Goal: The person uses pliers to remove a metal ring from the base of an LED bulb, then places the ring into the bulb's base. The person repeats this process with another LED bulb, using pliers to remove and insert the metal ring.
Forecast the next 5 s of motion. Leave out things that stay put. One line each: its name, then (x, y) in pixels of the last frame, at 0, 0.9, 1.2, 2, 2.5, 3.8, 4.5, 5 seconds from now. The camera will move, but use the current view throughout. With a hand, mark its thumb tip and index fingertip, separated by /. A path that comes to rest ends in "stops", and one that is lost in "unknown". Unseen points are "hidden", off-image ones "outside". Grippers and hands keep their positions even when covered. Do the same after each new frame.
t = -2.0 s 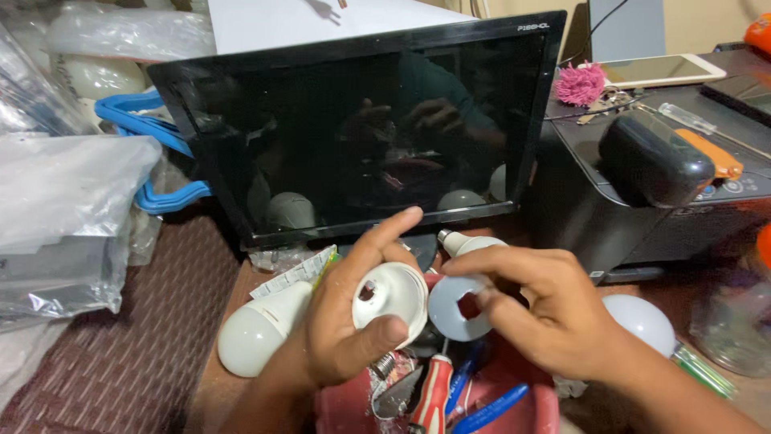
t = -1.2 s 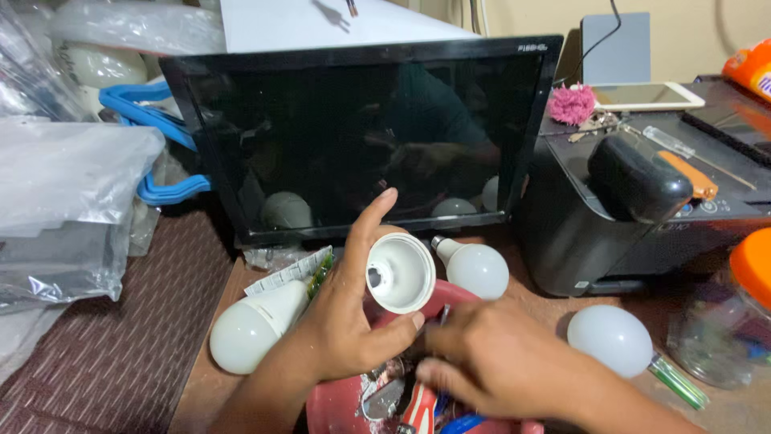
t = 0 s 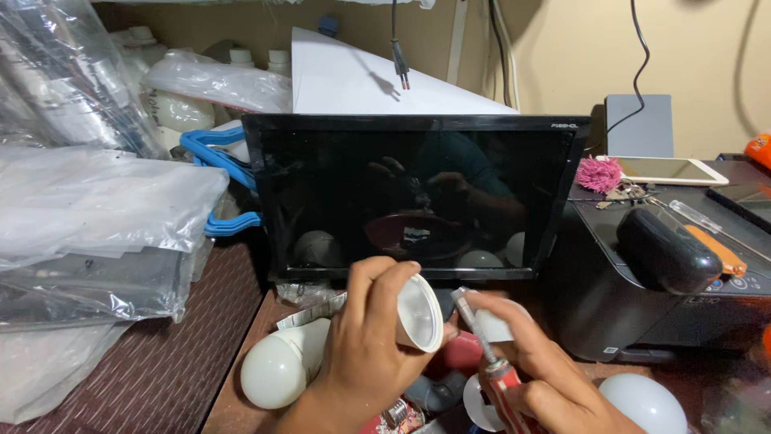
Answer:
white plastic bulb housing: (413, 313) (441, 332) (443, 333) (448, 338) (445, 342) (457, 342) (437, 368) (463, 347)
red and white handled screwdriver: (499, 371) (490, 352) (486, 353) (482, 354) (480, 355) hidden hidden hidden
left hand: (455, 331)/(411, 262) (469, 349)/(438, 287) (459, 355)/(439, 290) (462, 363)/(440, 294) (471, 367)/(441, 295) (485, 379)/(466, 291) (407, 309)/(449, 363) (497, 384)/(479, 322)
right hand: (527, 395)/(478, 308) (487, 371)/(461, 317) (484, 373)/(457, 318) (483, 376)/(457, 315) (488, 374)/(461, 322) (493, 361)/(466, 317) (492, 382)/(456, 339) (487, 361)/(460, 323)

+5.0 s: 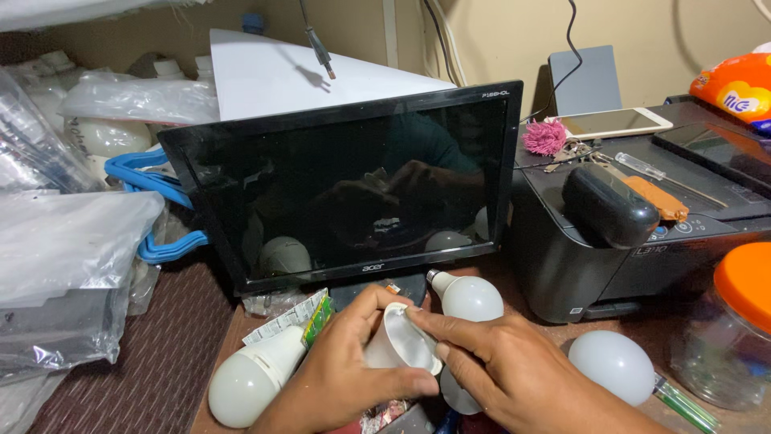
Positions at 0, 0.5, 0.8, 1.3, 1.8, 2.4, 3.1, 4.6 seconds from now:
white plastic bulb housing: (401, 341) (397, 372) (399, 367) (367, 305) (316, 302) (354, 344) (401, 401) (405, 388)
flat metal ring: (458, 392) (458, 392) (458, 392) (458, 392) (444, 400) (428, 409) (422, 358) (424, 345)
red and white handled screwdriver: hidden hidden hidden (524, 404) (400, 431) (386, 421) stops
left hand: (431, 376)/(420, 310) (346, 317)/(403, 357) (377, 314)/(417, 360) (364, 295)/(387, 280) (299, 301)/(311, 258) (339, 314)/(370, 300) (421, 365)/(438, 375) (419, 364)/(429, 357)
right hand: (435, 347)/(407, 312) (439, 370)/(404, 340) (437, 365)/(399, 321) (462, 318)/(433, 282) (366, 397)/(348, 329) (450, 394)/(434, 378) (437, 340)/(441, 369) (444, 358)/(436, 351)

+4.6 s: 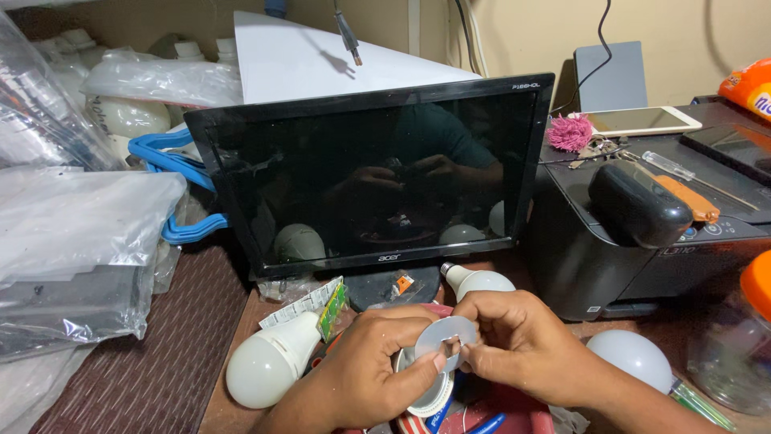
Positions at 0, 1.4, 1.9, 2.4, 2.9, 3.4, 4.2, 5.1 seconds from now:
white plastic bulb housing: (426, 386) (374, 356) (357, 345) (371, 344) (353, 339) (388, 356) (425, 363) (392, 390)
flat metal ring: (448, 344) (391, 304) (375, 283) (383, 278) (364, 299) (392, 323) (443, 326) (455, 297)
blue-handled cutting pliers: (463, 422) (493, 394) (490, 293) (483, 285) (491, 314) (460, 406) (476, 418) (476, 418)
left hand: (441, 362)/(450, 356) (378, 302)/(403, 315) (366, 296)/(395, 290) (378, 294)/(404, 284) (356, 278)/(390, 286) (398, 312)/(419, 309) (437, 336)/(454, 325) (419, 402)/(420, 344)
right hand: (463, 358)/(455, 350) (526, 415)/(487, 357) (519, 328)/(490, 274) (513, 321)/(485, 268) (509, 343)/(485, 302) (478, 418)/(464, 377) (467, 328)/(475, 327) (469, 297)/(467, 291)

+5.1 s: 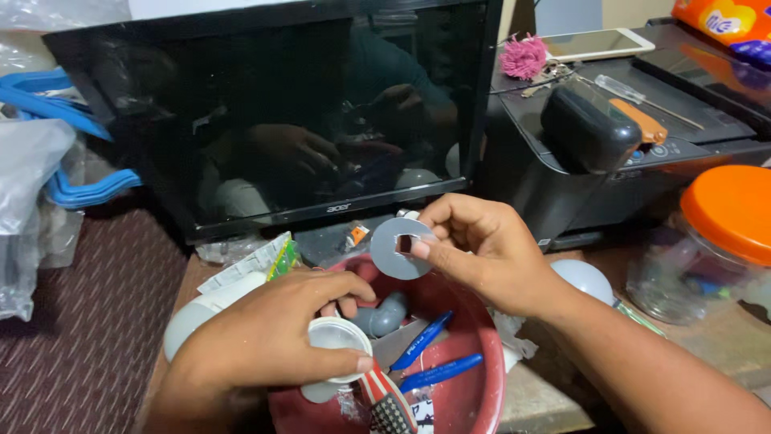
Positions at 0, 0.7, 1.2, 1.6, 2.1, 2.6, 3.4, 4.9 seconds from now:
white plastic bulb housing: (334, 353) outside outside outside outside outside outside hidden
flat metal ring: (404, 248) (347, 257) (334, 256) (344, 303) (377, 350) hidden hidden (377, 376)
gray-green piece of sandpaper: hidden hidden outside (593, 407) (455, 300) (364, 347) (376, 365) (407, 363)
left hand: (367, 360)/(369, 301) (347, 258)/(351, 240) (333, 250)/(337, 251) (352, 282)/(359, 287) (324, 307)/(392, 283) (306, 304)/(360, 255) (310, 305)/(379, 262) (324, 319)/(385, 255)
right hand: (419, 248)/(418, 241) (631, 332)/(595, 279) outside outside/(693, 403) (464, 338)/(458, 277) (386, 422)/(361, 357) outside/(365, 372) (417, 433)/(395, 374)

